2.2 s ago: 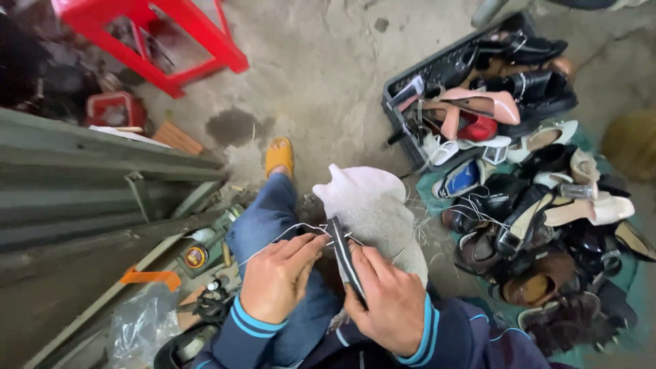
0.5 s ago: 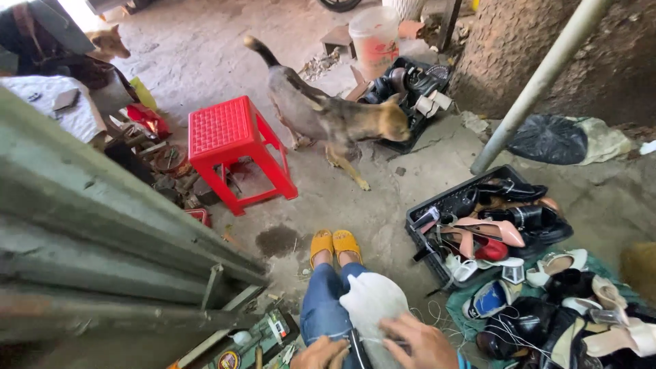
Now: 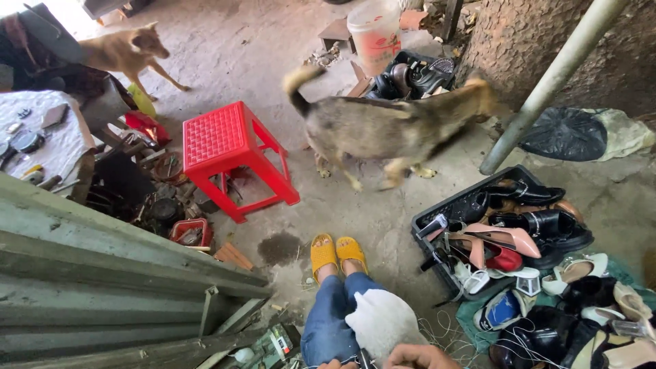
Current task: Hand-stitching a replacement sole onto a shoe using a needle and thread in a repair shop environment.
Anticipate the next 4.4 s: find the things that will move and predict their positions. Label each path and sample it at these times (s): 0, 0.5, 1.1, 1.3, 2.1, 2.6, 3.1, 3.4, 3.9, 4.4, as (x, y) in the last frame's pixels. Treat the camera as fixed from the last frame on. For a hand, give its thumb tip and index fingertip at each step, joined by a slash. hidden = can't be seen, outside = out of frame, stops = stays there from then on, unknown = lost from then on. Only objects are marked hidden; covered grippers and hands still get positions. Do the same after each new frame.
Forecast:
black sandal with stitched sole: outside (366, 367) outside outside outside outside outside outside outside outside
white thread: hidden hidden hidden outside (333, 352) (333, 352) (339, 351) (341, 351) outside outside

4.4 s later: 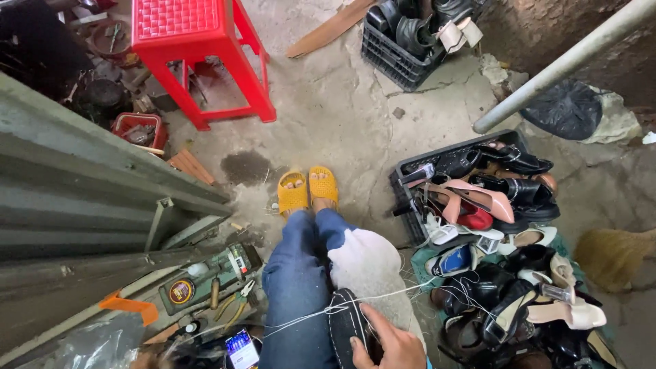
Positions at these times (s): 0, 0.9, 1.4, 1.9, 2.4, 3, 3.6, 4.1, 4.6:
black sandal with stitched sole: (350, 340) (349, 352) (362, 366) (362, 366) (386, 350) (389, 346) (386, 347) (360, 342) (355, 353)
stitching awl: hidden hidden (321, 354) (334, 356) (326, 309) (362, 310) (364, 312) (336, 311) (331, 311)
white thread: (308, 318) (303, 306) (371, 305) (304, 320) (334, 296) (333, 296) (333, 296) (333, 296) (368, 292)
left hand: (183, 341)/(175, 327) (256, 322)/(246, 294) (314, 344)/(329, 321) (323, 342)/(340, 313) (320, 332)/(325, 303) (335, 335)/(354, 310) (334, 337)/(356, 312) (311, 334)/(332, 309) (317, 322)/(326, 309)
right hand: (355, 339)/(362, 301) (349, 340)/(358, 303) (425, 304)/(426, 326) outside/(383, 343) (392, 344)/(384, 318) (395, 344)/(386, 320) (393, 349)/(389, 321) (358, 349)/(360, 317) (396, 297)/(404, 302)

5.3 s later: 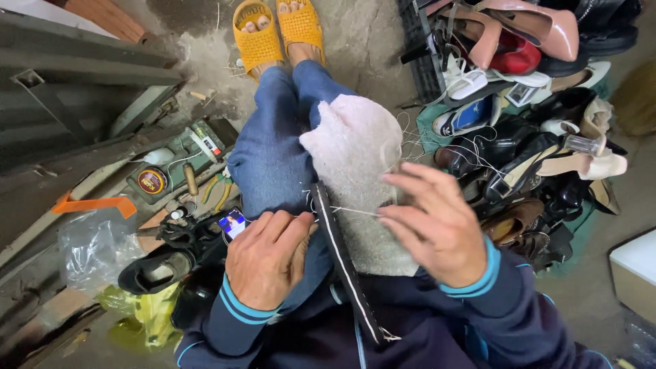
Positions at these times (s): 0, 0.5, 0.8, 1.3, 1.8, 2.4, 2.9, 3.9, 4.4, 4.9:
black sandal with stitched sole: (346, 263) (348, 266) (349, 264) (344, 258) (349, 260) (338, 274) (313, 282) (326, 269) (330, 266) (326, 261)
stitching awl: (315, 220) (317, 222) (318, 222) (300, 231) hidden hidden hidden hidden (298, 223) (275, 235)
white thread: (355, 211) (339, 205) (343, 212) (334, 204) (345, 207) (330, 209) (337, 182) (319, 222) (323, 214) (315, 206)
left hand: (310, 226)/(309, 220) (319, 227)/(312, 218) (324, 230)/(313, 219) (315, 236)/(276, 256) (321, 220)/(309, 217) (307, 234)/(295, 233) (283, 239)/(274, 238) (292, 227)/(292, 220) (296, 224)/(295, 215) (304, 246)/(256, 247)
right hand: (379, 220)/(382, 213) (353, 222)/(349, 205) (356, 227)/(347, 200) (350, 233)/(344, 197) (332, 259)/(346, 235) (342, 202)/(337, 192) (386, 136)/(384, 132) (327, 251)/(322, 238) (332, 228)/(329, 202) (352, 222)/(330, 215)

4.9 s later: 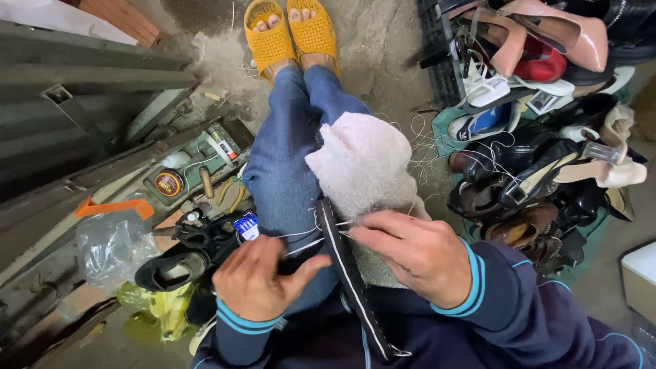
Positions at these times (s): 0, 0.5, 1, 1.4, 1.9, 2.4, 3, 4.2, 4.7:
black sandal with stitched sole: (353, 279) (353, 283) (355, 283) (364, 277) (366, 270) (367, 262) (369, 265) (434, 253) (445, 224)
stitching awl: (299, 249) (274, 285) (300, 298) (332, 268) (222, 296) (112, 313) (324, 273) (385, 236) (373, 230)
white thread: (343, 225) (361, 253) (318, 259) (327, 240) (295, 241) (285, 229) (373, 229) (286, 271) (286, 271)
left hand: (328, 261)/(280, 260) (291, 273)/(277, 298) (317, 283)/(314, 285) (327, 241)/(317, 243) (235, 295)/(227, 297) (116, 315)/(110, 315) (319, 251)/(321, 233) (387, 272)/(386, 243) (350, 269)/(355, 237)
right hand: (378, 239)/(356, 232) (395, 279)/(391, 278) (342, 285)/(350, 229) (359, 274)/(361, 236) (365, 267)/(371, 235) (370, 261)/(377, 232) (406, 245)/(412, 242) (455, 291)/(445, 275) (468, 239)/(483, 218)

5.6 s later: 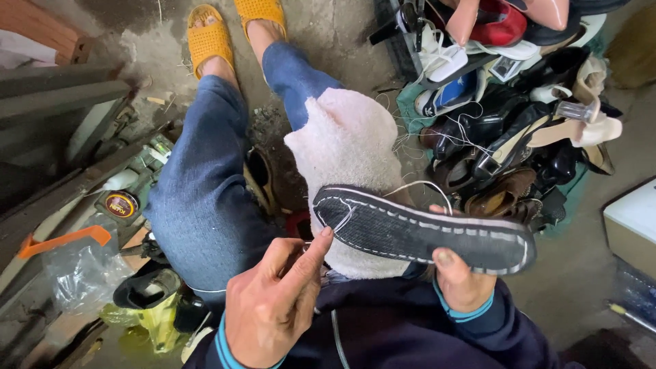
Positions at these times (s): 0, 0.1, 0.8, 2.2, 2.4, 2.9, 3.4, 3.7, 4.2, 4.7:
black sandal with stitched sole: (418, 233) (413, 253) (334, 301) (318, 251) (308, 243) (311, 281) (312, 300) (308, 302) stops
stitching awl: (337, 227) (333, 228) hidden hidden hidden hidden hidden (271, 270) (267, 274) (236, 326)
white thread: (415, 184) (415, 184) (359, 262) hidden hidden hidden (297, 253) (301, 294) (301, 263) (262, 281)
left hand: (307, 261)/(325, 231) (297, 266)/(321, 233) (294, 262)/(302, 242) (291, 252)/(291, 234) (284, 245)/(288, 231) (282, 270)/(274, 259) (274, 276)/(271, 266) (272, 278)/(265, 270) (290, 281)/(246, 294) (256, 309)/(250, 324)
right hand: (439, 253)/(451, 218) (417, 281)/(431, 229) (364, 313)/(341, 292) (308, 276)/(321, 238) (304, 267)/(310, 239) (373, 235)/(372, 219) (310, 264)/(310, 254) (328, 321)/(323, 316) (320, 274)/(300, 246) (337, 301)/(328, 272)

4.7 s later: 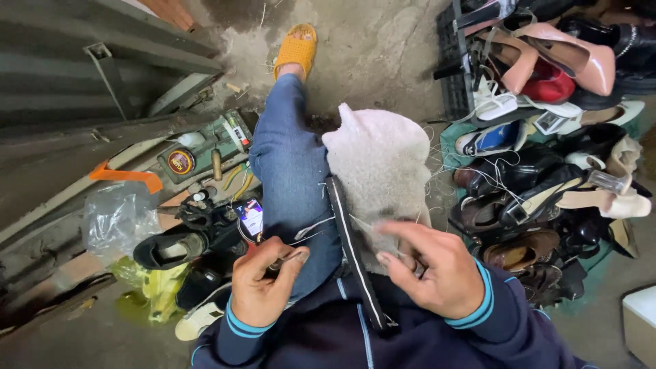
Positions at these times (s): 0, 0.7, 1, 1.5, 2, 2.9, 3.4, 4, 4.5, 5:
black sandal with stitched sole: (354, 253) (359, 250) (365, 253) (368, 253) (391, 267) (358, 257) (358, 257) (358, 257) (354, 251) (401, 218)
stitching awl: (282, 261) (317, 264) (347, 236) (339, 243) (365, 224) (325, 246) (303, 258) (315, 258) (326, 259) (332, 220)
white thread: (318, 224) (326, 230) (339, 221) (345, 224) (372, 209) (300, 220) (319, 221) (304, 214) (333, 220) (301, 206)
left hand: (303, 251)/(293, 265) (329, 252)/(325, 246) (343, 228)/(343, 218) (334, 231)/(317, 254) (359, 212)/(362, 198) (27, 289)/(43, 292) (322, 252)/(313, 224) (289, 250)/(271, 218) (328, 239)/(330, 228) (312, 255)/(316, 226)
right hand: (381, 256)/(378, 229) (356, 248)/(364, 196) (363, 253)/(372, 203) (369, 251)/(380, 203) (389, 267)/(406, 212) (440, 212)/(425, 216) (402, 282)/(392, 234) (376, 242)/(366, 216) (393, 301)/(383, 249) (461, 230)/(455, 215)

